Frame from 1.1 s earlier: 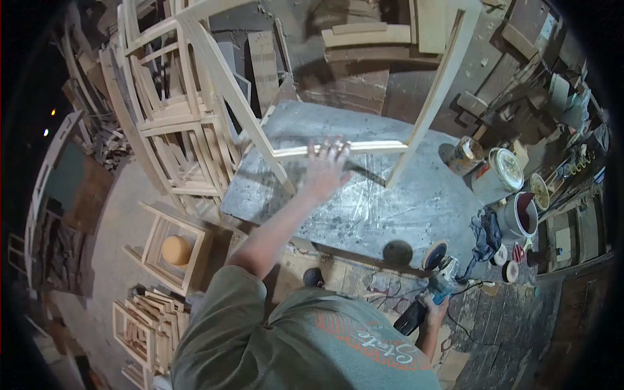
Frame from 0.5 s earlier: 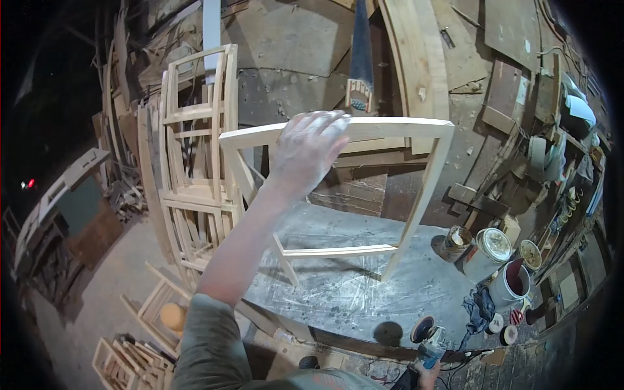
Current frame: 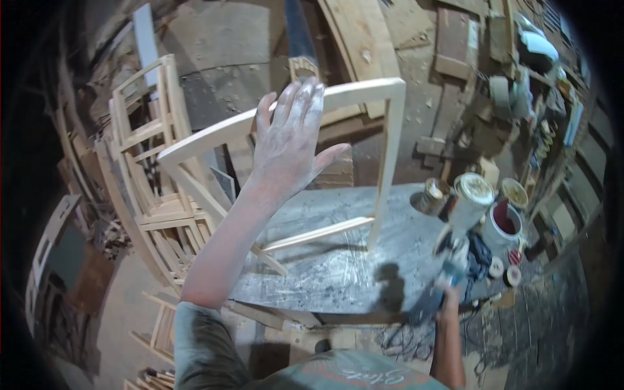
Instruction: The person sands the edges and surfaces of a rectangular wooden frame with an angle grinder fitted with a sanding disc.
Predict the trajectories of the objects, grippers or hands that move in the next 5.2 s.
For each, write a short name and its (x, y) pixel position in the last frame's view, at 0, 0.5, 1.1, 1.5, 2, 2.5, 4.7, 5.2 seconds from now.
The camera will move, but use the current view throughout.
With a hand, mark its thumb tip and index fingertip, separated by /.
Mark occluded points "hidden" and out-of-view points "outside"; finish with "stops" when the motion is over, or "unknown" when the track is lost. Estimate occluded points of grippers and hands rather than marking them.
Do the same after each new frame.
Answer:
rectangular wooden frame with curved top rail: (297, 175) (301, 187) (287, 172) (292, 160) (337, 147) (348, 163) hidden hidden
teal angle grinder with sanding disc: (444, 281) (449, 186) (427, 170) (426, 204) (409, 239) (414, 252) hidden hidden
left hand: (346, 148)/(319, 87) (395, 208)/(389, 112) (369, 181)/(369, 109) (366, 137)/(353, 82) (365, 110)/(357, 72) (363, 105)/(361, 74) unknown
right hand: (441, 283)/(440, 279) (467, 168)/(461, 168) (442, 154)/(440, 155) (436, 188)/(431, 190) (417, 232)/(407, 232) (422, 264)/(413, 269) unknown

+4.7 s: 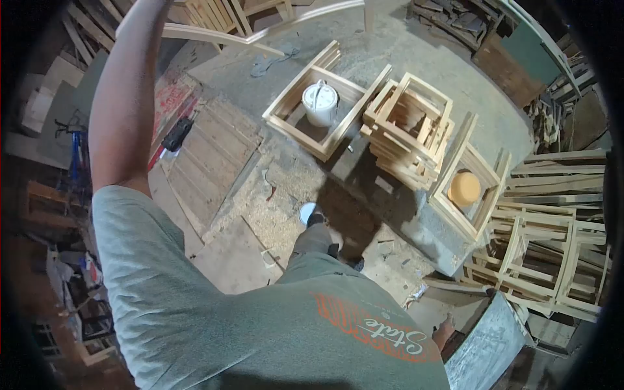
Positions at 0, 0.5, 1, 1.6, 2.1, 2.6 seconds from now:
rectangular wooden frame with curved top rail: hidden outside (327, 4) (324, 29) (315, 72) (318, 90)

